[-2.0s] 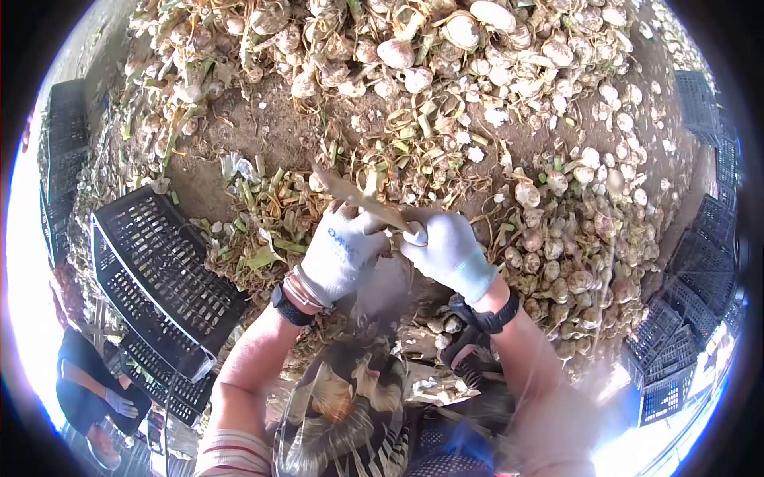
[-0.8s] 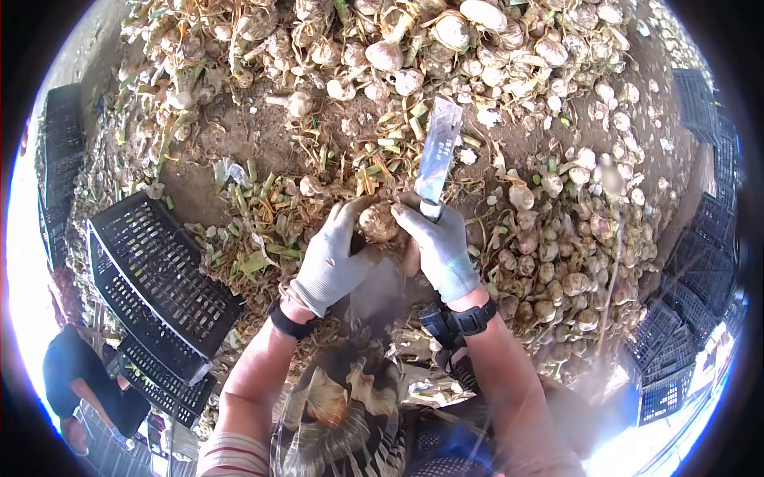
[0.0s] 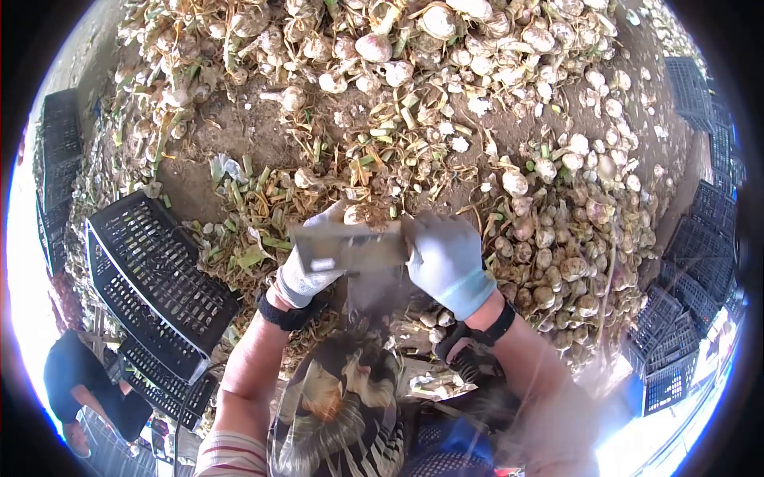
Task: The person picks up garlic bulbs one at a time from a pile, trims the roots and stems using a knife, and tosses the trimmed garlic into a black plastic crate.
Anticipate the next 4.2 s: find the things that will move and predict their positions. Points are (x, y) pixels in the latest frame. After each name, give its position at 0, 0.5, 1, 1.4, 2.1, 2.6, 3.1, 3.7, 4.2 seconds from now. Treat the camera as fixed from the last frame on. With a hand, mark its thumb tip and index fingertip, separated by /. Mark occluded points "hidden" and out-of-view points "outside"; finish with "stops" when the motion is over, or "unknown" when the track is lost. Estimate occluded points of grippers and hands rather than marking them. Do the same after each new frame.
broad-bladed knife: (355, 248) (383, 201) (442, 181) (351, 166) (437, 147) (465, 171) (485, 190) (539, 154) (501, 148)
garlic bulb: (292, 98) (292, 98) (294, 95) (330, 172) (322, 167) hidden hidden hidden hidden
left hand: (364, 259)/(358, 206) (364, 250)/(375, 245) (296, 113)/(285, 82) (345, 177)/(344, 155) (332, 185)/(320, 146) (296, 186)/(286, 158) (138, 283)/(116, 258) (444, 68)/(414, 22) (409, 183)/(385, 118)
right hand: (414, 235)/(411, 228) (411, 228)/(413, 222) (413, 220)/(412, 218) (391, 187)/(394, 181) (417, 199)/(418, 187) (428, 219)/(431, 204) (448, 231)/(451, 221) (498, 190)/(497, 178) (454, 198)/(450, 183)

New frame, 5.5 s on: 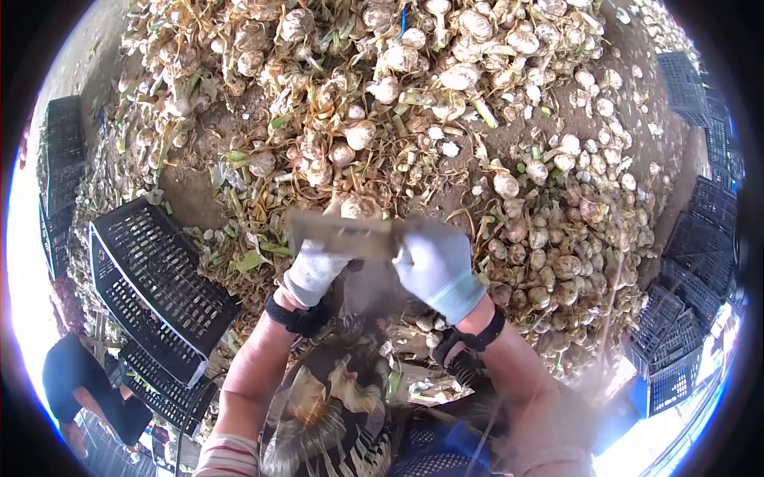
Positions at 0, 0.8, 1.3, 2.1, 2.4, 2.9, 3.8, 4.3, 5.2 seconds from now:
broad-bladed knife: (349, 236) (426, 236) (414, 215) (481, 152) (357, 246) (362, 254) (427, 208) (449, 181) (344, 247)
garlic bulb: (361, 210) (374, 241) hidden hidden hidden hidden hidden hidden hidden
garlic bulb: (361, 135) (361, 135) (361, 135) (397, 210) (374, 216) (370, 227) (375, 183) hidden hidden
garlic bulb: hidden hidden hidden hidden hidden hidden hidden (319, 182) (349, 220)
left hand: (355, 241)/(351, 210) (376, 269)/(383, 225) (458, 265)/(481, 240) (403, 239)/(392, 184) (370, 263)/(344, 196) (356, 268)/(342, 214) (406, 217)/(410, 180) (342, 196)/(332, 170) (350, 254)/(338, 217)
right hand: (403, 238)/(402, 230) (420, 239)/(421, 228) (411, 250)/(411, 243) (424, 211)/(422, 194) (411, 249)/(414, 244) (402, 254)/(402, 246) (404, 249)/(403, 244) (414, 226)/(416, 216) (400, 253)/(395, 243)

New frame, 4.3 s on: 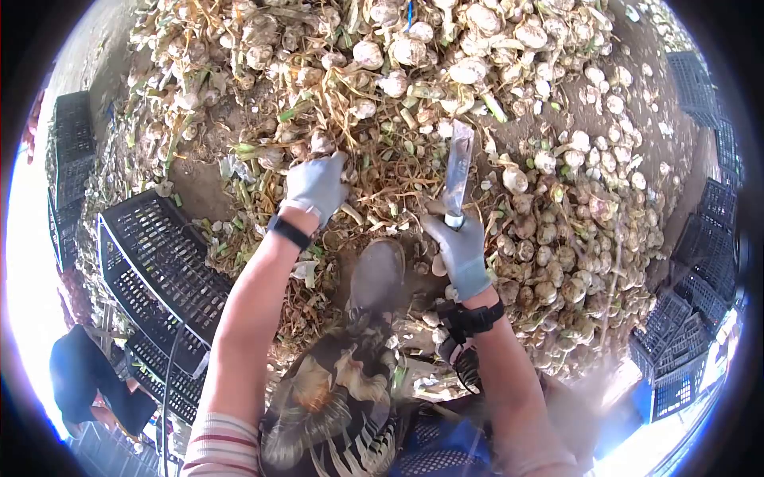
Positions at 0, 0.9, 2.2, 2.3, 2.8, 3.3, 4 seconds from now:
broad-bladed knife: (457, 174) (350, 239) (350, 262) (348, 263) (371, 211) (425, 226) (382, 174)
garlic bulb: (327, 174) (357, 212) (351, 233) (349, 234) (357, 249) hidden hidden
garlic bulb: hidden (318, 173) (318, 173) (318, 173) (318, 173) (318, 173) (334, 218)
left hand: (350, 189)/(340, 163) (356, 246)/(346, 209) (356, 264)/(355, 231) (357, 264)/(355, 232) (360, 283)/(371, 260) (389, 245)/(401, 198) (343, 234)/(339, 200)
right hand: (421, 219)/(423, 209) (406, 245)/(402, 235) (395, 254)/(391, 245) (394, 253)/(390, 245) (392, 253)/(391, 243) (409, 273)/(410, 266) (361, 228)/(367, 209)

